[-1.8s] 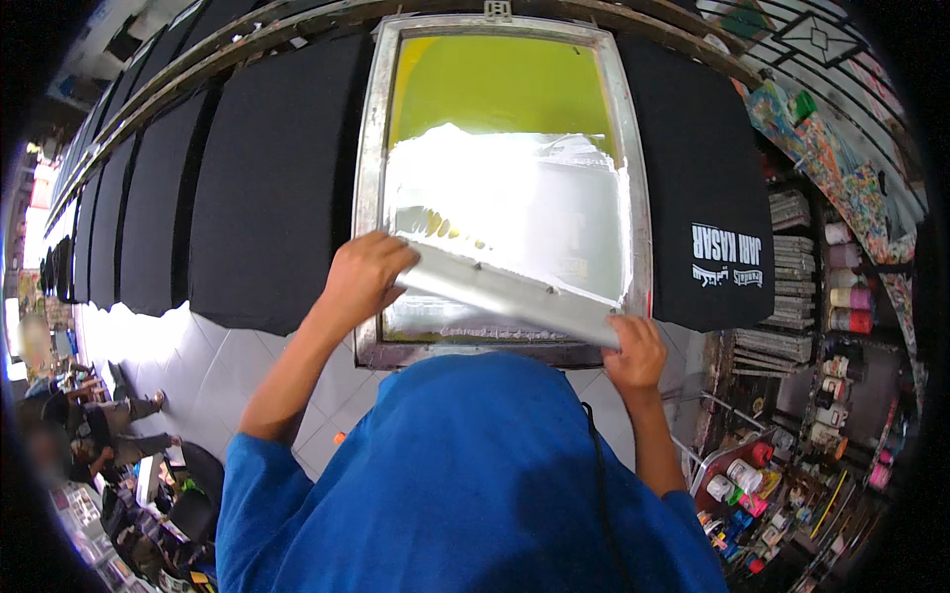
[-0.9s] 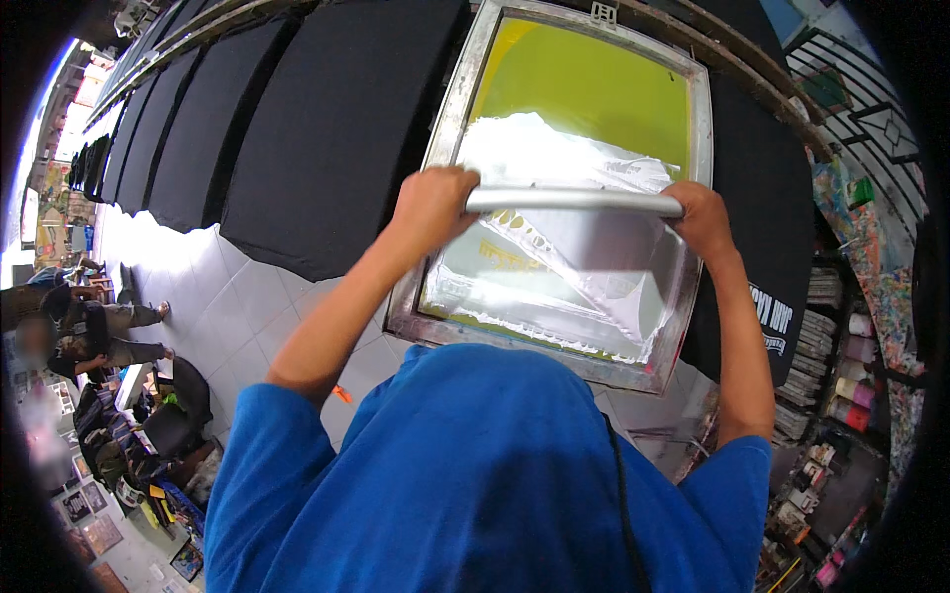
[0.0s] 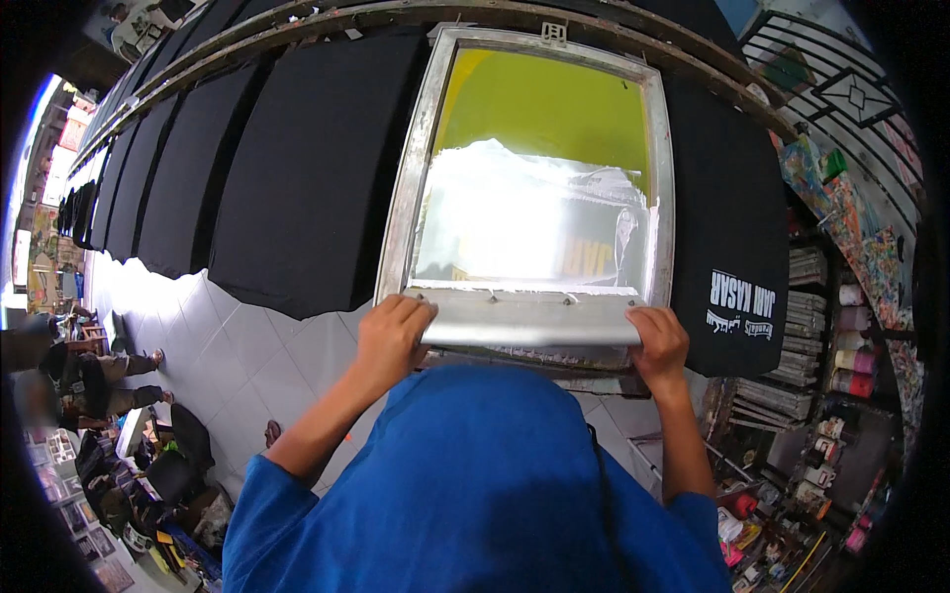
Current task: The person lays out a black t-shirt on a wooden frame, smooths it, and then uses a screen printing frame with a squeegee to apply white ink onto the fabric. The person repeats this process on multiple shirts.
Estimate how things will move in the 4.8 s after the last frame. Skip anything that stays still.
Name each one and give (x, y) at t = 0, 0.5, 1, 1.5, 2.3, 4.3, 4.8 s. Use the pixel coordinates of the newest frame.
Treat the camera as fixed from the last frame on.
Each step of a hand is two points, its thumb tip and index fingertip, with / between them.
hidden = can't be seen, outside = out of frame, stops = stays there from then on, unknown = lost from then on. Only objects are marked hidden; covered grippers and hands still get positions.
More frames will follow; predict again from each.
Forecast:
aluminum squeegee: (530, 319) (557, 160) (542, 250) (534, 331) (528, 331) (548, 209) (532, 342)
left hand: (422, 335)/(432, 308) (458, 161)/(463, 144) (444, 252)/(446, 235) (430, 324)/(435, 305) (431, 324)/(438, 313) (453, 211)/(450, 190) (423, 346)/(433, 327)
right hand: (638, 329)/(633, 312) (650, 190)/(647, 174) (646, 281)/(638, 261) (637, 350)/(633, 331) (625, 349)/(621, 335) (643, 238)/(642, 220) (642, 369)/(641, 349)

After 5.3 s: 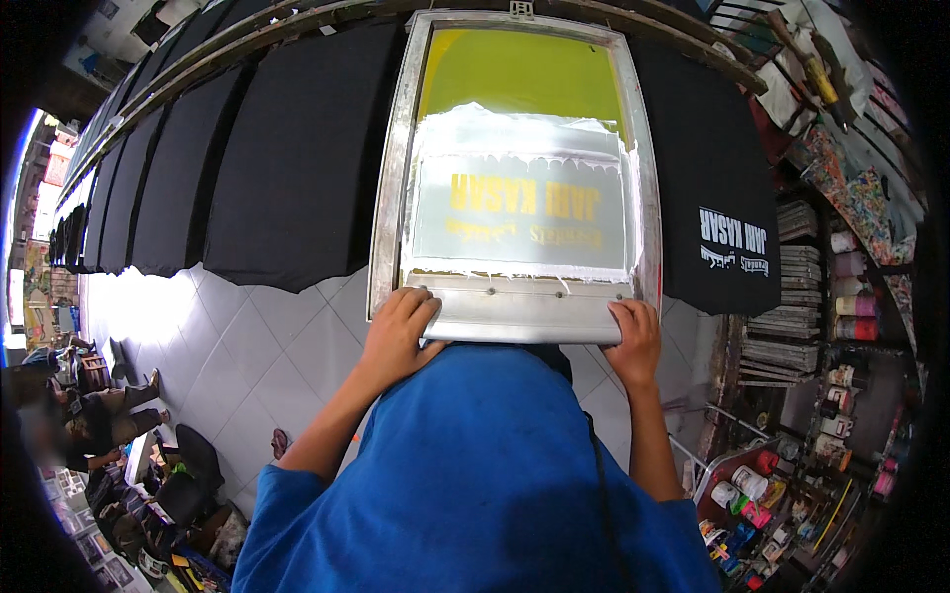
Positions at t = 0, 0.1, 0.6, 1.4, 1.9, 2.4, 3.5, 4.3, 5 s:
aluminum squeegee: (522, 311) (522, 310) (518, 309) (412, 338) (360, 435) (364, 424) (258, 316) (275, 285) (283, 286)
screen printing frame with green mesh: (518, 163) (518, 163) (518, 163) (376, 162) (240, 302) (241, 306) (282, 180) (307, 160) (314, 160)
left hand: (440, 341)/(438, 305) (443, 341)/(439, 304) (381, 275)/(383, 280) (247, 327)/(257, 320) (267, 493)/(283, 483) (290, 491)/(303, 493) (185, 288)/(202, 296) (202, 254)/(214, 268) (210, 253)/(222, 267)
right hand: (599, 337)/(614, 308) (592, 339)/(613, 307) (664, 285)/(649, 286) (570, 269)/(563, 263) (401, 313)/(407, 300) (391, 285)/(396, 277) (385, 279)/(394, 285) (409, 260)/(420, 266) (414, 262)/(425, 268)

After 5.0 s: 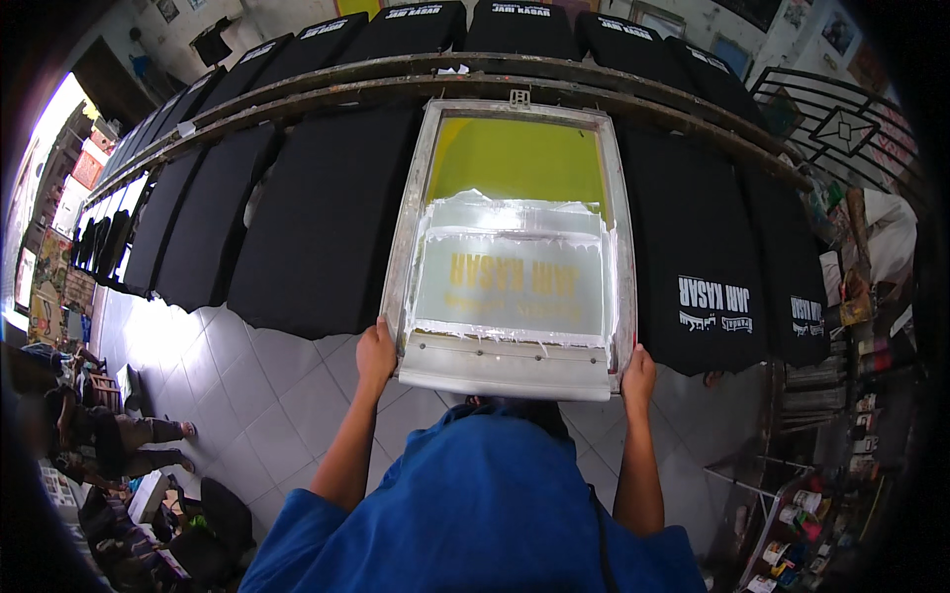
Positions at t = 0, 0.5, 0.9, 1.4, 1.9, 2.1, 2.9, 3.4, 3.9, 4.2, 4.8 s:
aluminum squeegee: (506, 366) (506, 365) (505, 368) (505, 368) (501, 368) (503, 367) (509, 344) (525, 235) (517, 308) (516, 355) (507, 366)
left hand: (382, 317)/(384, 335) (356, 330)/(368, 334) (348, 344)/(360, 341) (373, 332)/(386, 332) (374, 330)/(388, 332) (376, 330)/(387, 331) (429, 346)/(428, 309) (439, 237)/(444, 221) (428, 315)/(439, 293) (422, 356)/(432, 339) (421, 359)/(432, 344)
right hand: (639, 345)/(632, 350) (640, 369)/(643, 360) (721, 591)/outside outside (579, 414)/(587, 380) (589, 405)/(589, 378) (602, 372)/(599, 344) (607, 244)/(606, 233) (605, 326)/(601, 305) (606, 368)/(601, 350) (595, 382)/(590, 361)

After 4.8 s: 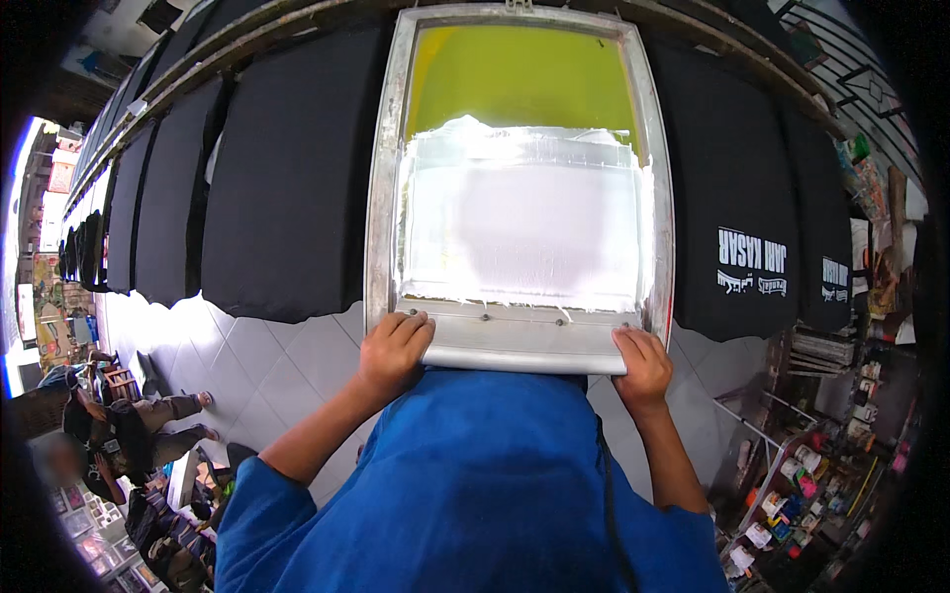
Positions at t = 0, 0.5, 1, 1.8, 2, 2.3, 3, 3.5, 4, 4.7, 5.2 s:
aluminum squeegee: (522, 338) (531, 180) (522, 356) (534, 159) (536, 259) (524, 353) (536, 190) (536, 298) (526, 340) (520, 351) (332, 345)
screen printing frame with green mesh: (520, 176) (520, 176) (520, 176) (520, 176) (520, 176) (520, 176) (520, 176) (520, 176) (520, 176) (521, 185) (319, 182)
left hand: (420, 340)/(431, 322) (425, 187)/(427, 175) (418, 362)/(427, 345) (431, 170)/(429, 158) (413, 272)/(419, 253) (420, 361)/(429, 343) (436, 200)/(436, 178) (418, 315)/(428, 296) (445, 371)/(432, 334) (349, 313)/(358, 323) (208, 325)/(226, 324)
right hand: (623, 354)/(619, 332) (627, 201)/(626, 184) (622, 370)/(618, 351) (630, 185)/(635, 171) (642, 275)/(646, 260) (625, 369)/(623, 349) (628, 209)/(629, 188) (646, 323)/(643, 295) (610, 365)/(636, 328) (679, 315)/(667, 317) (456, 301)/(462, 306)

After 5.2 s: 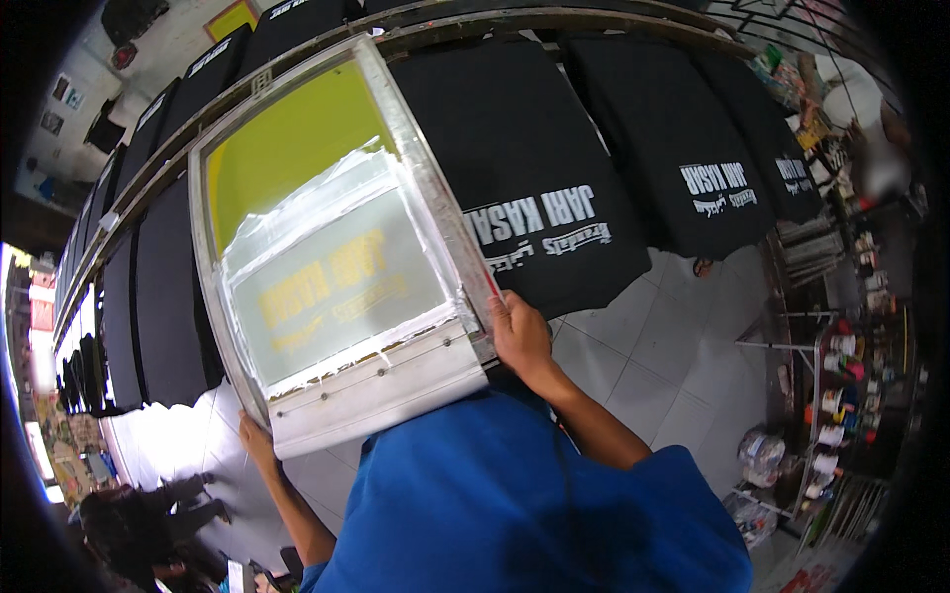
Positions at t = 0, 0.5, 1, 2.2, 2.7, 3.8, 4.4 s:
aluminum squeegee: (377, 393) (316, 404) (315, 391) (327, 381) (320, 384) (295, 375) (261, 312)
screen printing frame with green mesh: (330, 234) (281, 271) (277, 266) (284, 255) (280, 260) stops
left hand: (241, 409)/(258, 407) (215, 401)/(231, 412) (214, 384)/(231, 393) (230, 376)/(246, 379) (224, 382)/(237, 377) (221, 382)/(233, 372) (210, 345)/(209, 323)
right hand: (493, 297)/(497, 306) (418, 340)/(426, 353) (430, 334)/(438, 341) (443, 314)/(450, 320) (443, 329)/(441, 335) (375, 383)/(357, 356) (344, 284)/(332, 272)

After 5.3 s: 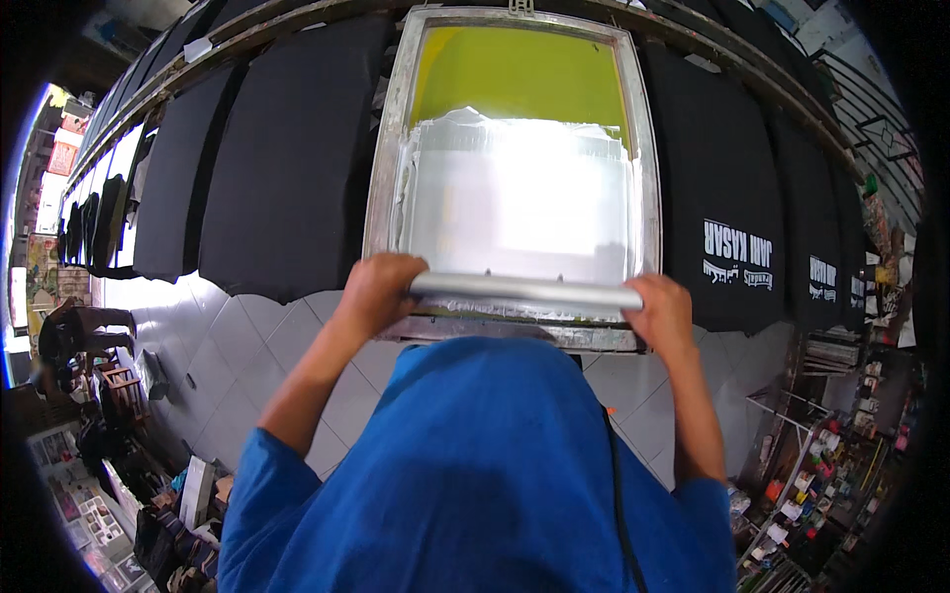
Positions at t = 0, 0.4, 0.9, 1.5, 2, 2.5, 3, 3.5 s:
aluminum squeegee: (525, 291) (517, 321) (530, 178) (516, 323) (531, 161) (530, 145) (523, 300) (517, 315)
left hand: (407, 286)/(421, 268) (409, 324)/(420, 303) (417, 189)/(429, 170) (411, 329)/(421, 307) (427, 173)/(429, 152) (429, 154)/(431, 136) (413, 302)/(415, 291) (406, 316)/(417, 292)
right hand: (628, 299)/(630, 278) (622, 337)/(618, 318) (623, 208)/(621, 186) (618, 341)/(614, 321) (627, 190)/(628, 171) (616, 171)/(621, 155) (624, 320)/(624, 297) (621, 331)/(620, 309)

